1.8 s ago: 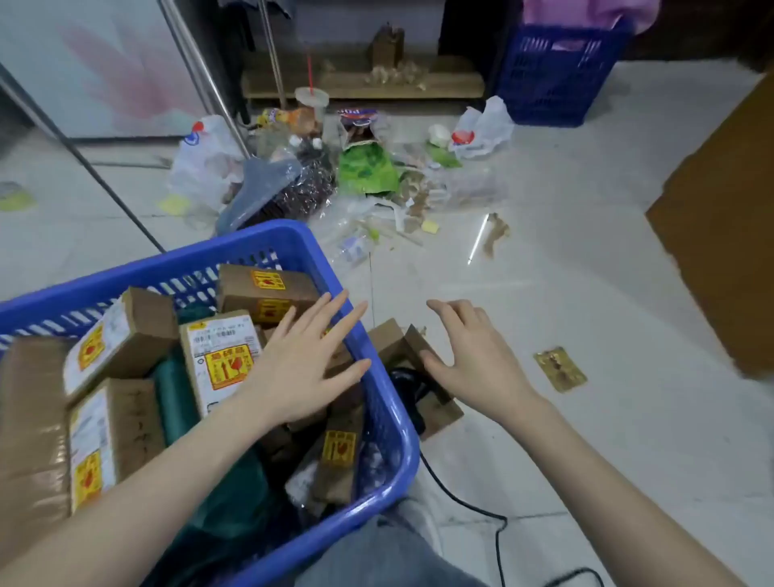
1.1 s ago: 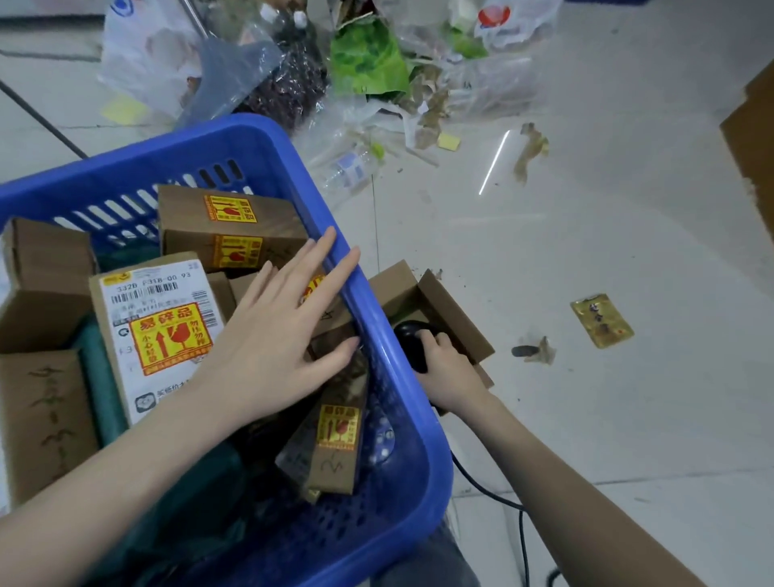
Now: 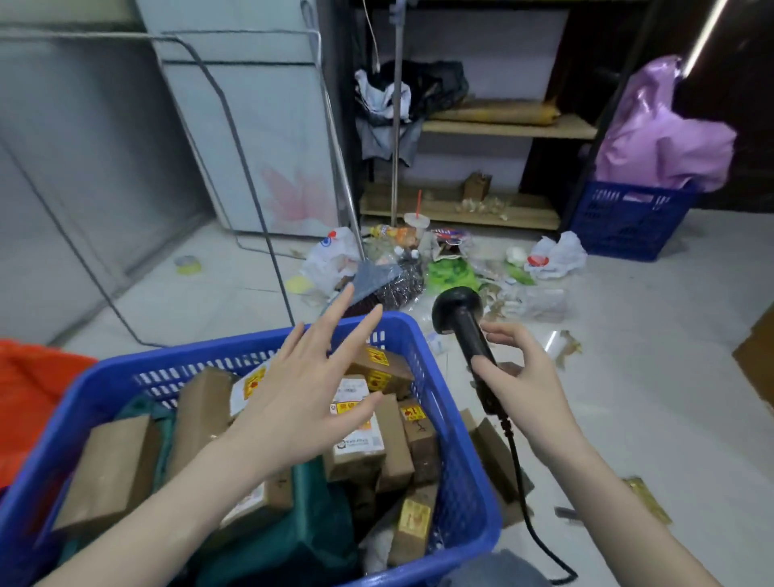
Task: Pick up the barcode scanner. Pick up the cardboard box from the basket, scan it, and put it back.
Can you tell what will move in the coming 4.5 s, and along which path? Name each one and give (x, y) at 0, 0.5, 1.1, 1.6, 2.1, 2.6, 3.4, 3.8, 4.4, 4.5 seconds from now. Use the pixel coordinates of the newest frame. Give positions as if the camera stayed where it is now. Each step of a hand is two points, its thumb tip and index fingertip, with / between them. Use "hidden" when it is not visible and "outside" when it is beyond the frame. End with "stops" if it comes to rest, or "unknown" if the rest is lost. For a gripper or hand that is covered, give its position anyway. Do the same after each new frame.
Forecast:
black barcode scanner: (469, 339) (303, 335) (273, 400) (373, 386) (362, 383) (310, 344) (286, 336) (287, 339) (296, 360) (296, 360)
cardboard box with fragile sticker: (352, 430) (352, 430) (352, 430) (348, 424) (340, 404) (257, 346) (234, 340) (217, 330) (221, 347) (222, 348)
left hand: (386, 394)/(380, 301) (259, 395)/(201, 277) (250, 360)/(243, 331) (330, 397)/(303, 387) (340, 409)/(307, 385) (220, 345)/(244, 337) (195, 337)/(243, 338) (183, 334)/(223, 330) (212, 338)/(230, 345) (213, 338)/(230, 345)
right hand: (472, 355)/(476, 325) (336, 377)/(334, 317) (263, 414)/(267, 399) (351, 384)/(362, 379) (342, 380)/(348, 375) (282, 341)/(299, 333) (275, 342)/(274, 330) (282, 326)/(280, 333) (290, 332)/(293, 354) (290, 331)/(293, 354)

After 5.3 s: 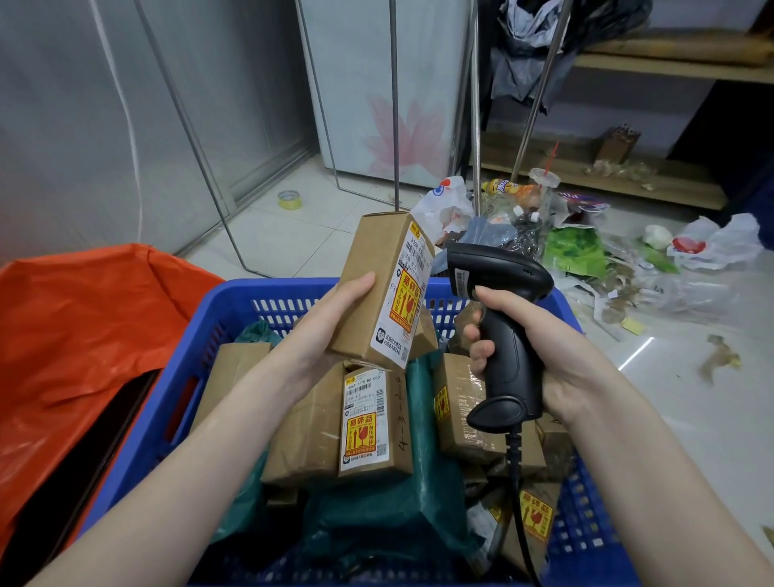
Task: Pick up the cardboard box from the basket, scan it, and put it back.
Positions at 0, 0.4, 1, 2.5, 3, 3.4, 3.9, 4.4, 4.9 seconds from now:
black barcode scanner: (505, 329) (507, 328) (496, 328) (496, 351) (444, 364) (450, 363) (472, 308) (479, 302) (498, 292)
cardboard box with fragile sticker: (383, 290) (387, 292) (419, 316) (458, 404) stops
cardboard box with fragile sticker: (375, 421) (375, 421) (375, 421) (375, 421) (375, 417) (381, 407) (367, 332) (408, 309) (397, 299)
left hand: (376, 276)/(387, 286) (374, 277)/(386, 291) (383, 288)/(370, 266) (409, 355)/(379, 325) (392, 403)/(345, 367) (408, 401)/(359, 347) (401, 317)/(349, 287) (398, 287)/(374, 260) (399, 301)/(360, 263)
right hand: (466, 288)/(474, 315) (469, 291)/(475, 315) (448, 322)/(453, 305) (459, 352)/(460, 335) (409, 363)/(409, 354) (413, 363)/(412, 353) (425, 317)/(434, 305) (426, 316)/(439, 288) (462, 273)/(464, 281)

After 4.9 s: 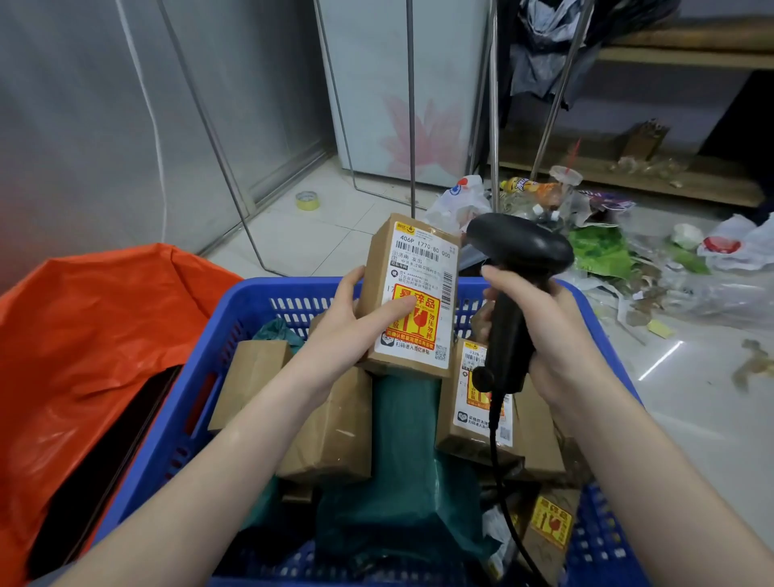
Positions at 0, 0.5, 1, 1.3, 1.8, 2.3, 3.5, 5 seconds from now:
black barcode scanner: (514, 290) (529, 306) (526, 310) (525, 313) (521, 316) (505, 313) (437, 397) (455, 309)
cardboard box with fragile sticker: (410, 297) (393, 293) (392, 292) (393, 294) (392, 296) (380, 296) (387, 413) (387, 414)
cardboard box with fragile sticker: (433, 330) (433, 330) (433, 330) (433, 330) (433, 330) (433, 330) (433, 330) (396, 313)
left hand: (412, 299)/(374, 261) (401, 294)/(361, 254) (398, 291)/(360, 252) (399, 293)/(361, 252) (401, 295)/(361, 252) (392, 288)/(353, 264) (382, 397)/(373, 385) (385, 295)/(365, 313)
right hand: (477, 271)/(479, 279) (491, 267)/(489, 298) (482, 272)/(486, 306) (479, 276)/(488, 308) (473, 279)/(480, 312) (470, 283)/(466, 308) (405, 374)/(404, 384) (431, 289)/(428, 301)

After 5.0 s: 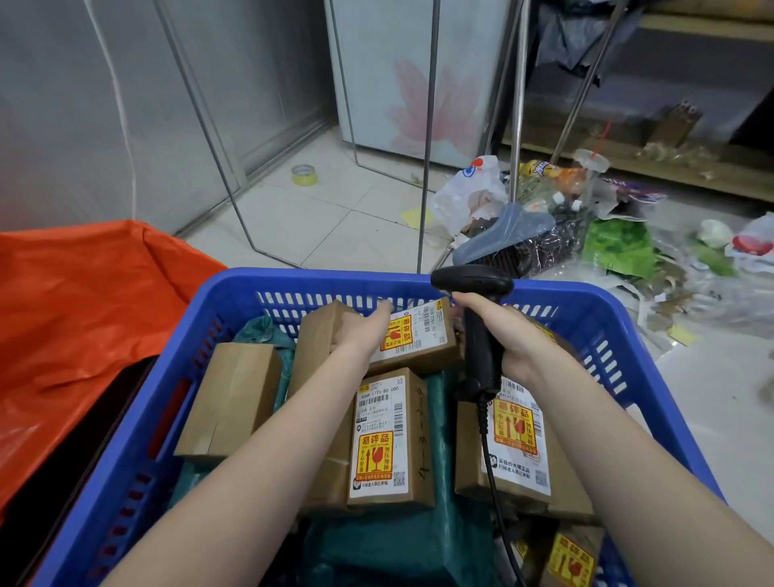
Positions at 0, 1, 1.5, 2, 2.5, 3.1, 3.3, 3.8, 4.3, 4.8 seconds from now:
black barcode scanner: (478, 322) (671, 247) (712, 255) (612, 307) (592, 314) (615, 337) (614, 349) stops
cardboard box with fragile sticker: (411, 335) (489, 273) (505, 336) (449, 295) (428, 310) (384, 287) stops
left hand: (392, 298)/(367, 315) (420, 273)/(364, 257) (475, 380)/(450, 325) (473, 349)/(411, 288) (461, 329)/(408, 280) (414, 294)/(352, 246) stops
right hand: (451, 296)/(444, 309) (644, 190)/(583, 201) (680, 208)/(640, 194) (589, 272)/(535, 260) (560, 274)/(509, 269) (569, 256)/(547, 315) (556, 268)/(542, 324) (541, 289)/(548, 335) (540, 291)/(551, 340) (535, 294)/(550, 344)

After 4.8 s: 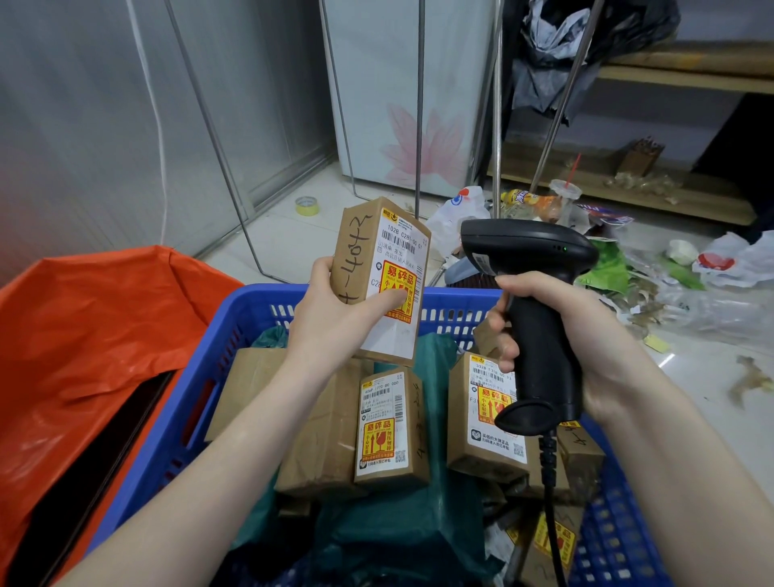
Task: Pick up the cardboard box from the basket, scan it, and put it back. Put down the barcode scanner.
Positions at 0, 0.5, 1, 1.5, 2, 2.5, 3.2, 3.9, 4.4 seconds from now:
black barcode scanner: (539, 315) (536, 313) (546, 298) (568, 304) (513, 309) (466, 336) (472, 333) (645, 284) outside
cardboard box with fragile sticker: (382, 281) (398, 294) (434, 336) (451, 284) (422, 295) (403, 328) (408, 341) stops
left hand: (403, 287)/(354, 258) (415, 299)/(363, 279) (427, 294)/(426, 311) (381, 257)/(396, 260) (382, 284)/(375, 294) (367, 319)/(359, 317) (377, 306)/(372, 310) (453, 274)/(440, 252) (685, 329)/(677, 286)
right hand: (487, 279)/(497, 312) (491, 285)/(477, 304) (497, 288)/(497, 275) (516, 290)/(511, 286) (476, 296)/(479, 297) (439, 332)/(442, 329) (442, 327)/(444, 325) (612, 289)/(628, 271) outside

